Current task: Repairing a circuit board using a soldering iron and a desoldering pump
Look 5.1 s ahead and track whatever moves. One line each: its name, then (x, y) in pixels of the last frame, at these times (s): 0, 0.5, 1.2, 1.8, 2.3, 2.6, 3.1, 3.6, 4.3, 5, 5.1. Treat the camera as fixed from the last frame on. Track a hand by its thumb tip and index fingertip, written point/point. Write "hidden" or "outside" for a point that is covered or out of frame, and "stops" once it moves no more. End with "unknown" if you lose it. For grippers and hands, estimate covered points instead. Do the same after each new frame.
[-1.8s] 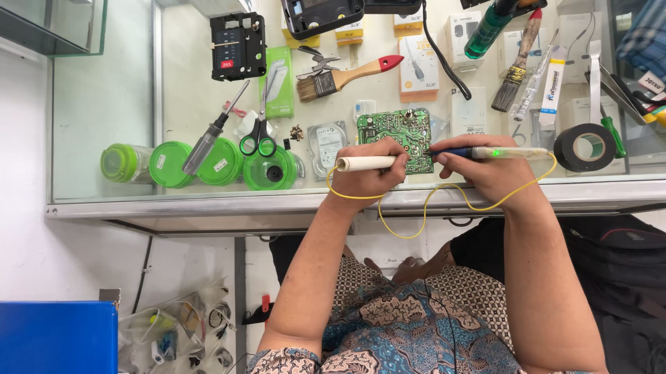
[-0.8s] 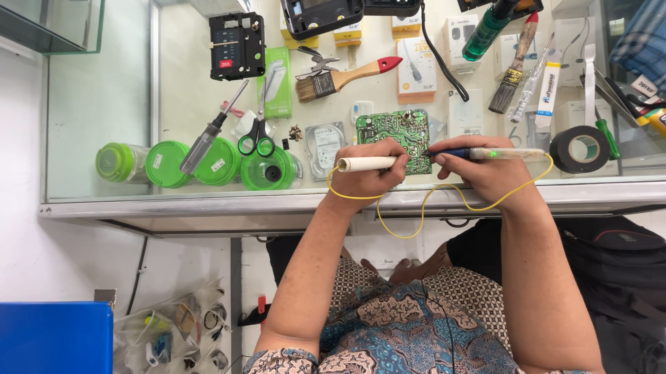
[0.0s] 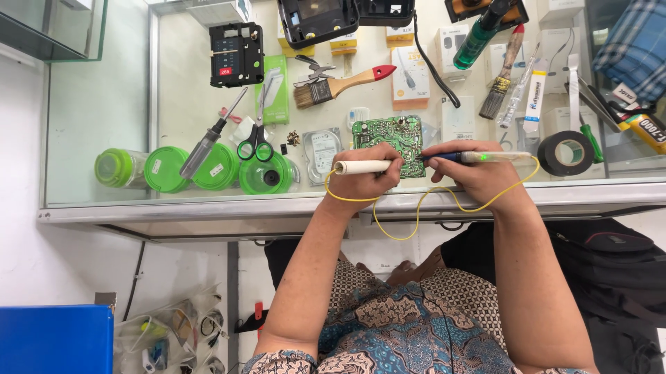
white test probe with yellow wire: (363, 166) (365, 166) (364, 165) (365, 165) (262, 197) (298, 206) (329, 191) (336, 170) (302, 162) stops
left hand: (401, 159)/(396, 162) (401, 163)/(396, 164) (402, 159)/(395, 161) (403, 159)/(398, 159) (286, 161)/(286, 153) (322, 169)/(327, 161) (349, 161)/(348, 148) (354, 136)/(349, 127) (330, 138)/(335, 134) (331, 136)/(338, 138) (335, 135)/(343, 136)
right hand: (430, 162)/(425, 151) (431, 164)/(425, 154) (431, 163)/(425, 152) (431, 161)/(425, 150) (432, 163)/(426, 151) (430, 164)/(425, 153) (430, 163)/(425, 152) (439, 152)/(435, 143) stops

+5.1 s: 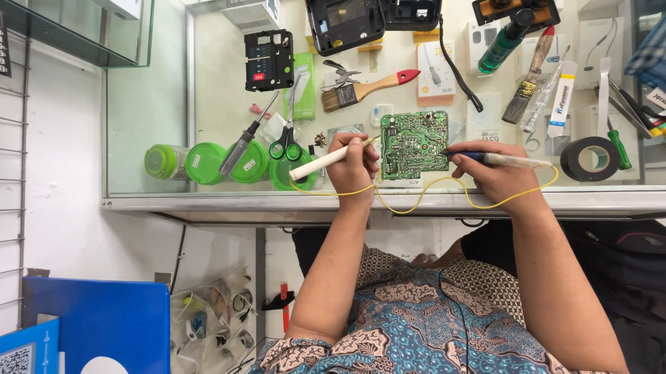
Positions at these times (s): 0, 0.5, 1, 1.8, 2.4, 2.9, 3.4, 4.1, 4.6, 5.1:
white test probe with yellow wire: (326, 161) (363, 140) stops
left hand: (358, 139)/(365, 140) (398, 127)/(401, 131) stops

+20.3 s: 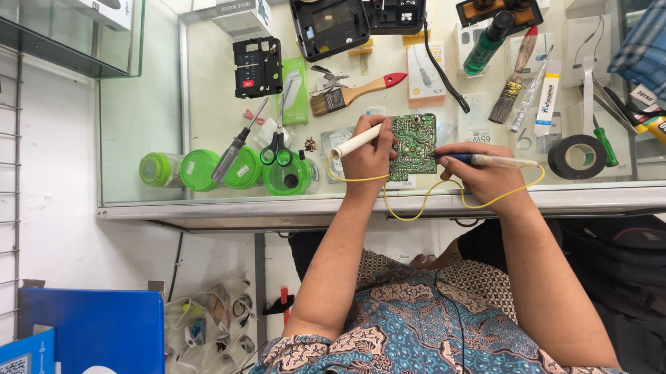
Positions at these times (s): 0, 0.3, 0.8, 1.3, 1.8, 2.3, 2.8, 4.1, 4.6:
white test probe with yellow wire: (357, 141) (356, 140) (358, 141) (356, 141) (356, 141) (356, 142) (325, 142) (314, 198) (316, 172)
left hand: (387, 122)/(390, 124) (387, 122)/(390, 124) (387, 122)/(390, 124) (386, 122)/(389, 124) (387, 121)/(389, 124) (387, 122)/(390, 124) (355, 120)/(365, 120) (344, 169)/(350, 164) (354, 155)/(359, 154)

